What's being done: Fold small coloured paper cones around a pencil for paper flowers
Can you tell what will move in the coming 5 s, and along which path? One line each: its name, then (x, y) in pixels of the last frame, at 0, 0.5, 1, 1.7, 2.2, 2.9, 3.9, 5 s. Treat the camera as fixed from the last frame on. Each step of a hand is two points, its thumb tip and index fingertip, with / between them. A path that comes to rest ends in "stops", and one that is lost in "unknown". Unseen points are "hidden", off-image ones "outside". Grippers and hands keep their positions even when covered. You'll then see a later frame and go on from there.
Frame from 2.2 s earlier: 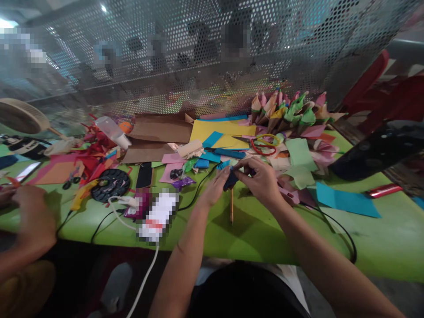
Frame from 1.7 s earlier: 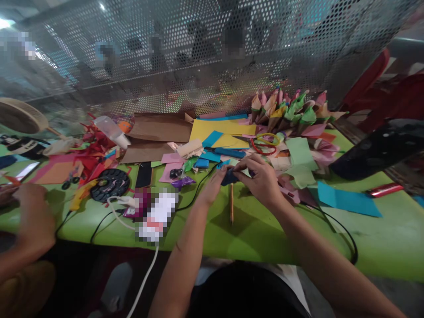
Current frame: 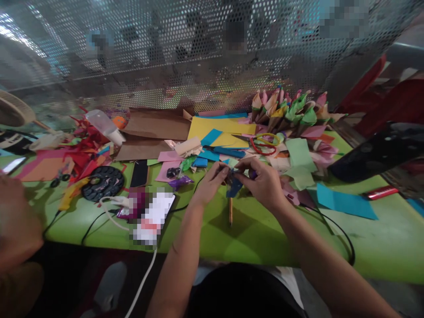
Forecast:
small blue plastic packet: (233, 185) (232, 183) (231, 183) (231, 184) (232, 180) (229, 175) (233, 181) (235, 184)
left hand: (230, 169)/(229, 174) (230, 168)/(237, 175) (231, 167)/(240, 168) (232, 167)/(243, 165) (233, 167)/(241, 164) (228, 164)/(227, 168) (234, 169)/(230, 173) (231, 169)/(228, 173)

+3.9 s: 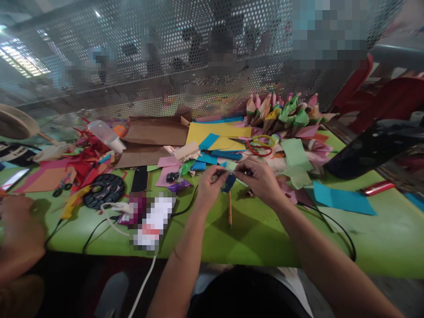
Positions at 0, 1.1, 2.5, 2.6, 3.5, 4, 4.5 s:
small blue plastic packet: (229, 182) (231, 185) (201, 189) stops
small green plastic packet: (186, 168) (186, 168) hidden hidden (226, 172) stops
left hand: (230, 171)/(227, 175) (228, 171)/(225, 175) (190, 172)/(188, 165) (189, 171)/(189, 165) (226, 172)/(223, 170) (230, 173)/(226, 175) (231, 173)/(227, 176)
right hand: (234, 171)/(235, 176) (233, 173)/(234, 177) (236, 166)/(229, 165) (236, 166)/(230, 165) (234, 168)/(233, 169) stops

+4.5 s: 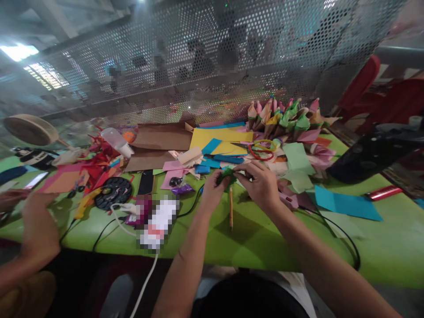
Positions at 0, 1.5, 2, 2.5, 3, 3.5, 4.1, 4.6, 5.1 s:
small green plastic packet: (227, 178) (227, 179) (228, 178) (231, 179) (225, 188) (223, 192) stops
left hand: (231, 177)/(228, 180) (231, 177)/(234, 175) (230, 176)/(235, 172) (230, 174)/(236, 171) (230, 179)/(229, 175) (230, 181)/(226, 179) (228, 176)/(224, 176) stops
right hand: (237, 172)/(232, 173) (235, 174)/(233, 179) (236, 175)/(233, 176) (237, 175)/(235, 177) (234, 178)/(231, 182) (232, 181)/(230, 184) (230, 180)/(230, 178) (228, 184)/(227, 183) (228, 182)/(227, 181)

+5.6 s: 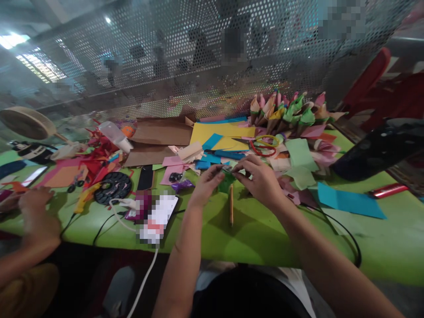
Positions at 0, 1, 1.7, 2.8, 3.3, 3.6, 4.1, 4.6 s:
small green plastic packet: (226, 182) (226, 181) (227, 183) (226, 185) (201, 176) (190, 172) (189, 174) (187, 176)
left hand: (226, 172)/(226, 170) (228, 169)/(222, 171) (230, 172)/(225, 174) (229, 172)/(227, 175) (223, 176)/(220, 165) (232, 185)/(234, 172) (162, 169)/(172, 165) (172, 162)/(180, 164)
right hand: (234, 173)/(233, 175) (232, 173)/(232, 173) (233, 173)/(233, 175) (234, 175)/(237, 177) (218, 168)/(223, 167) (196, 161)/(199, 161) (221, 157)/(217, 155) (219, 176)/(214, 176)

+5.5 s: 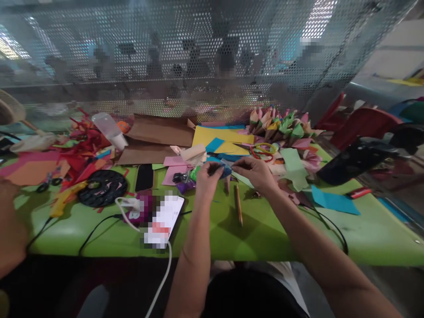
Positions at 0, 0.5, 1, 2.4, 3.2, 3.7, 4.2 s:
small blue plastic packet: (225, 170) (226, 177) hidden (189, 169) stops
small brown packet: (227, 185) (227, 185) hidden (234, 175) (239, 192) (247, 177) hidden
left hand: (224, 167)/(221, 166) (225, 167)/(226, 171) (213, 166)/(214, 160) (234, 166)/(234, 171) (241, 196)/(243, 194) (250, 171)/(245, 172) (260, 156)/(253, 148)

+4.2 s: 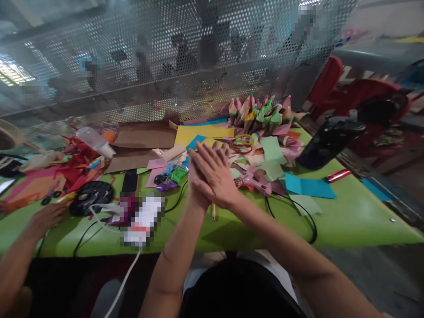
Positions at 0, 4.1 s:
left hand: (215, 155)/(215, 146) (214, 163)/(227, 151)
right hand: (190, 181)/(186, 153) (204, 168)/(201, 147)

